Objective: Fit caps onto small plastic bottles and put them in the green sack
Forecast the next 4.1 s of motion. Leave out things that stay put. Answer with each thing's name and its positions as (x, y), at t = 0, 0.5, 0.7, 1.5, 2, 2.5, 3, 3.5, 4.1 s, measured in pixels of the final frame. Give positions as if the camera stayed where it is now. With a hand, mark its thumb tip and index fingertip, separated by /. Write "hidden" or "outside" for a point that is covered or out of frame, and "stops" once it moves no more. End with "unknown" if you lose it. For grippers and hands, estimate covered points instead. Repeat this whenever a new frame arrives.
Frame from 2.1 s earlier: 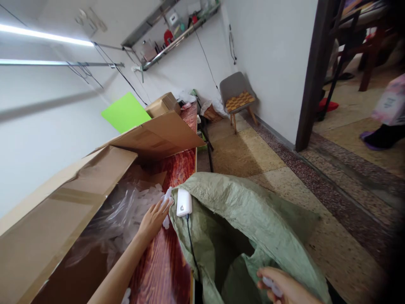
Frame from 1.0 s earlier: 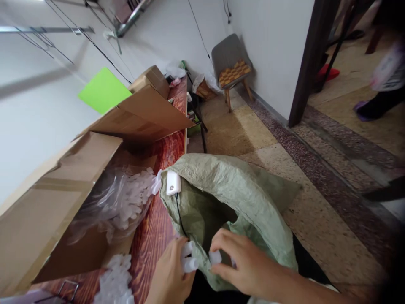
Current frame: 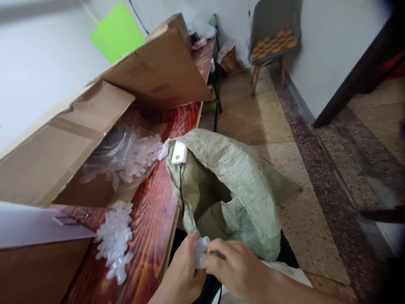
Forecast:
small translucent plastic bottle: (201, 261) (200, 262) (195, 262) (202, 216) hidden hidden hidden hidden hidden
small translucent plastic bottle: (201, 245) (198, 247) (197, 248) (171, 232) (200, 234) (207, 263) (207, 270) (212, 291) (194, 268)
left hand: (197, 261)/(201, 239) (191, 261)/(198, 242) (189, 259)/(198, 246) (178, 239)/(168, 228) (198, 240)/(201, 221) (200, 240)/(209, 239) (192, 259)/(200, 248) (192, 264)/(202, 254) (184, 260)/(190, 259)
right hand: (208, 270)/(206, 265) (209, 280)/(211, 263) (205, 287)/(199, 261) (211, 220)/(217, 221) (212, 231)/(204, 219) (212, 269)/(207, 262) outside/(211, 264) outside/(218, 279) (202, 257)/(206, 271)

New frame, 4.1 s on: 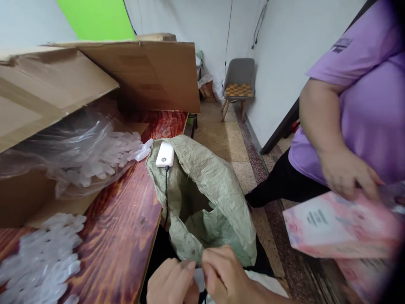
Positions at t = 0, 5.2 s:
left hand: (188, 271)/(194, 269) (137, 171)/(136, 162)

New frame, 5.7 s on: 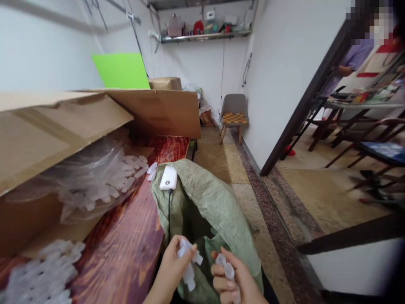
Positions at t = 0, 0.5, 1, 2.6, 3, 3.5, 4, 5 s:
small translucent plastic bottle: (194, 254) (198, 260) (198, 260) (198, 271) (193, 262) hidden hidden hidden
small translucent plastic bottle: (189, 275) (190, 285) (190, 285) (190, 295) (188, 294) (177, 268) (178, 263) (183, 260)
handful of small translucent caps: (225, 266) (220, 277) (213, 286) hidden (213, 293) (218, 287) (222, 281) (206, 271)
left hand: (197, 244)/(189, 248) (198, 248)/(190, 253) (195, 246)/(189, 256) (195, 254)/(191, 259) (193, 252)/(190, 259) (171, 235)/(177, 240) (169, 233)/(177, 241) (172, 233)/(173, 252)
right hand: (222, 250)/(216, 257) (212, 250)/(212, 256) (205, 265)/(204, 255) (221, 282)/(209, 271) (203, 263)/(209, 290) unknown

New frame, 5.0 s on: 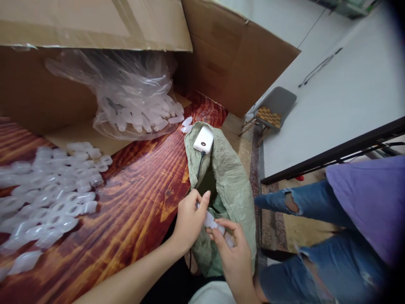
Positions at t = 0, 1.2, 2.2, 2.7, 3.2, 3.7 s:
small translucent plastic bottle: (209, 220) (210, 224) (210, 230) (208, 229) (210, 222) hidden
handful of small translucent caps: (229, 240) hidden (219, 251) (225, 268) hidden hidden
right hand: (214, 228)/(216, 223) (214, 219)/(213, 246) (221, 231)/(209, 238) (210, 256)/(211, 236) (216, 226)/(213, 246) (218, 224)/(219, 226)

